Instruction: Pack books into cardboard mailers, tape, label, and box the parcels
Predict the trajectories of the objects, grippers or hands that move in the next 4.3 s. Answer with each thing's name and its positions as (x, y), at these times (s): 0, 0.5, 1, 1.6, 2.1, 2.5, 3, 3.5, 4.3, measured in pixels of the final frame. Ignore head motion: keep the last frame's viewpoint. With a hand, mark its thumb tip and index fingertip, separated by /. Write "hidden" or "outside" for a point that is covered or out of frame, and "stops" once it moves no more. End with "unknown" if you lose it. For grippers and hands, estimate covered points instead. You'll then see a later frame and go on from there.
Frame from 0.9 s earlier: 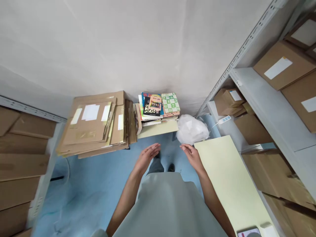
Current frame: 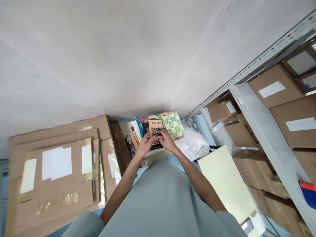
small pink book: (156, 128) (155, 135) (187, 138) (251, 176) (256, 179) (263, 186) (267, 190) (263, 182) (263, 188)
left hand: (156, 136)/(153, 131) (155, 141)/(152, 138) (182, 140)/(180, 136) (253, 179)/(246, 172) (266, 187)/(255, 177) (268, 193)/(262, 183) (274, 193)/(262, 185) (268, 192)/(263, 186) (267, 190)/(260, 181)
right hand: (158, 137)/(157, 130) (163, 139)/(160, 138) (196, 146)/(193, 144) (262, 192)/(255, 186) (275, 197)/(268, 188) (279, 197)/(264, 188) (284, 203)/(271, 192) (275, 198)/(264, 185) (281, 203)/(270, 193)

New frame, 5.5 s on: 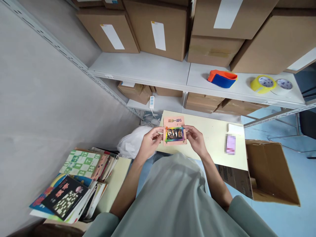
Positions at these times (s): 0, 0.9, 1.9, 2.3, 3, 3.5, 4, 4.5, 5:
small pink book: (175, 130) (172, 135) (174, 139) (173, 132) (171, 120) stops
white foam wrapping sheet: hidden hidden hidden hidden hidden hidden (125, 141) (123, 128) (157, 135)
left hand: (165, 135)/(165, 130) (155, 131)/(160, 138) (169, 142)/(168, 138) (167, 136)/(168, 132) (152, 153)/(152, 149) (130, 151)/(130, 142) (117, 139)/(121, 137) (115, 132)/(121, 131) (147, 127)/(152, 123)
right hand: (185, 132)/(182, 128) (187, 129)/(183, 139) (178, 140)/(180, 140) (175, 132)/(178, 132) (167, 146)/(170, 145) (148, 141)/(149, 141) (124, 144)/(126, 135) (121, 115)/(134, 119) (166, 123)/(170, 123)

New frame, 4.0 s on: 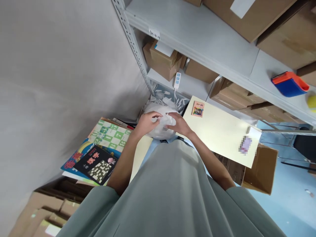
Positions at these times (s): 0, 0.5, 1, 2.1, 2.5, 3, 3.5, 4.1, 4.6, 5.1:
white foam wrapping sheet: (165, 123) (181, 113) (211, 128) (234, 129) (223, 131) (218, 132) (216, 132) (213, 133) (215, 130) (216, 131)
left hand: (159, 120)/(162, 118) (169, 114)/(166, 112) (203, 118)/(200, 112) (233, 122)/(226, 119) (214, 120)/(213, 119) (211, 137)/(207, 125) (206, 142)/(206, 124) (204, 142)/(204, 124) (206, 129)/(204, 118) (192, 115)/(190, 114)
right hand: (164, 126)/(165, 117) (199, 102)/(198, 107) (231, 121)/(228, 120) (248, 136)/(244, 142) (239, 138)/(238, 144) (234, 139)/(233, 144) (228, 138)/(229, 136) (219, 143)/(225, 136) (218, 140)/(224, 132) (196, 122)/(197, 115)

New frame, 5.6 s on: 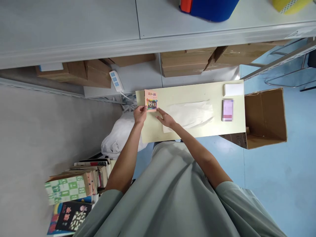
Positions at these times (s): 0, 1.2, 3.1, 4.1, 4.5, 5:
small pink book: (151, 101) (196, 114) (194, 116) (190, 115) (185, 117) (182, 117)
white foam wrapping sheet: (187, 115) (181, 115) (179, 116) stops
left hand: (147, 105)/(146, 107) (189, 122)/(189, 122) (190, 122)/(193, 118) (192, 124)/(192, 123) (186, 126)/(185, 124) (180, 124)/(179, 126)
right hand: (155, 116)/(156, 109) (204, 119)/(204, 119) (194, 108)/(197, 107) (194, 107)/(187, 103) (186, 107)/(185, 106) (182, 105)/(181, 106)

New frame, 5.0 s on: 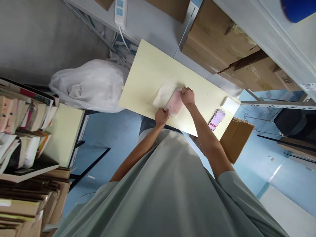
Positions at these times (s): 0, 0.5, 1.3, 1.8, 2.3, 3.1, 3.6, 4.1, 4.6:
small pink book: (175, 103) (178, 102) (182, 104) (171, 96) (169, 99) (150, 70) (149, 73) stops
white foam wrapping sheet: (170, 100) (176, 101) (181, 102) (171, 96) (169, 98) (150, 70) (149, 72) stops
left hand: (169, 109)/(166, 111) (174, 103)/(175, 95) (170, 109)/(174, 102) (157, 110)/(160, 101) (158, 112)/(162, 103) (142, 87)/(145, 78) (127, 110)/(129, 101) (97, 145)/(95, 134) outside/(0, 196)
right hand: (181, 92)/(180, 93) (183, 108)/(186, 105) (186, 109)/(185, 108) (162, 103)/(163, 101) (172, 109)/(175, 104) (152, 89)/(154, 80) (151, 109)/(149, 105) (123, 131)/(122, 126) (40, 186)/(50, 172)

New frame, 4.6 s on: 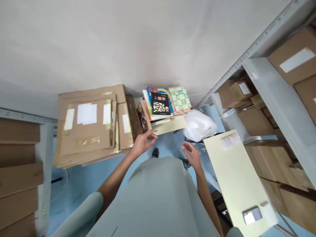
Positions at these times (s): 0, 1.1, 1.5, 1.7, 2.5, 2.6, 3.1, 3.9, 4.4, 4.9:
cardboard mailer box with white labels: (87, 124) (84, 127) (63, 117) (111, 118) (241, 174) (250, 180) (267, 186) (265, 184) (258, 185) (264, 187)
left hand: (156, 138)/(158, 132) (94, 151)/(101, 136) (38, 129)/(38, 123) (85, 119)/(85, 115) (238, 162)/(228, 152) (248, 169)/(237, 158) (261, 179)/(257, 170) (263, 173)/(250, 166) (258, 173)/(245, 164) (256, 175)/(254, 164)
right hand: (182, 146)/(182, 143) (142, 148)/(142, 143) (145, 142)/(147, 137) (167, 137)/(173, 128) (257, 197)/(250, 192) (264, 202)/(257, 198) (277, 208)/(266, 196) (276, 200)/(267, 190) (271, 200)/(263, 192) (272, 205)/(272, 199)

